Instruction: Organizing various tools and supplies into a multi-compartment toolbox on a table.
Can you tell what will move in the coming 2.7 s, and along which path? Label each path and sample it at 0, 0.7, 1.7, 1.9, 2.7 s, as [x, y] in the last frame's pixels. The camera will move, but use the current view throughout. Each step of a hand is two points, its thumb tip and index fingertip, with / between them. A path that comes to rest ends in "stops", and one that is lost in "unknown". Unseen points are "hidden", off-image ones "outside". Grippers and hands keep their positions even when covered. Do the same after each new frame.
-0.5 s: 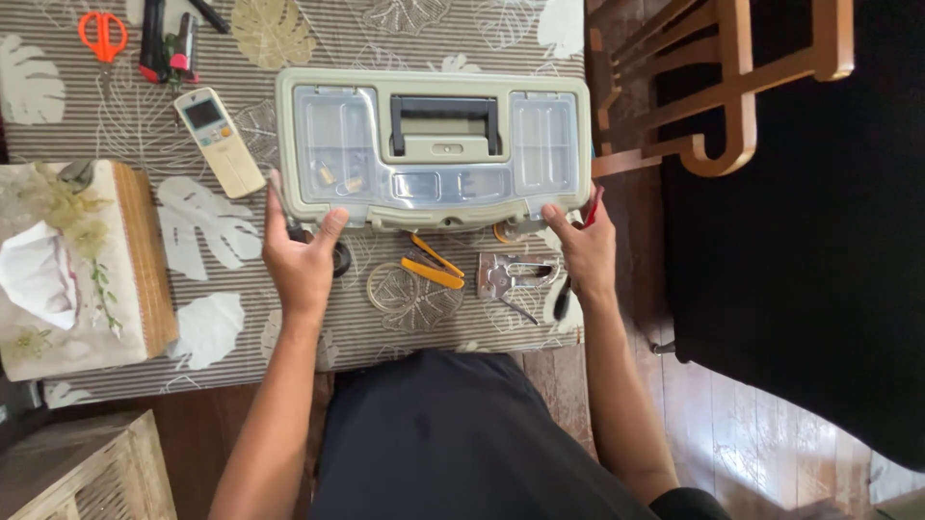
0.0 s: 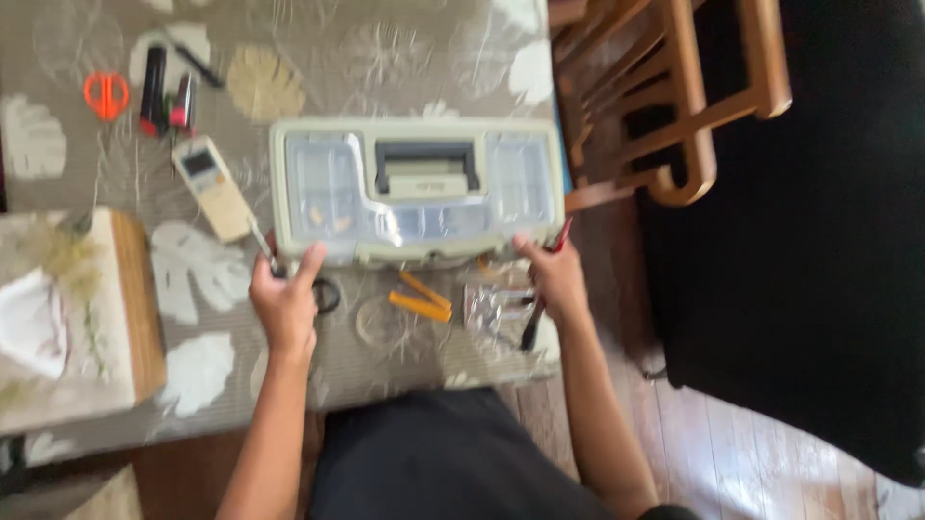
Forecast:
pale green plastic toolbox: [419, 192] [423, 187] [424, 187] [430, 183] [425, 157]
red-handled paintbrush: [545, 286] [535, 293] [539, 301] [561, 279] [564, 104]
black-handled screwdriver: [270, 256] [282, 273] [299, 290] [284, 275] [320, 247]
left hand: [319, 246]/[291, 226] [310, 251]/[306, 255] [335, 271]/[330, 263] [329, 254]/[314, 248] [320, 225]/[335, 219]
right hand: [516, 239]/[527, 233] [528, 246]/[520, 260] [528, 252]/[527, 265] [544, 235]/[545, 250] [580, 7]/[577, 21]

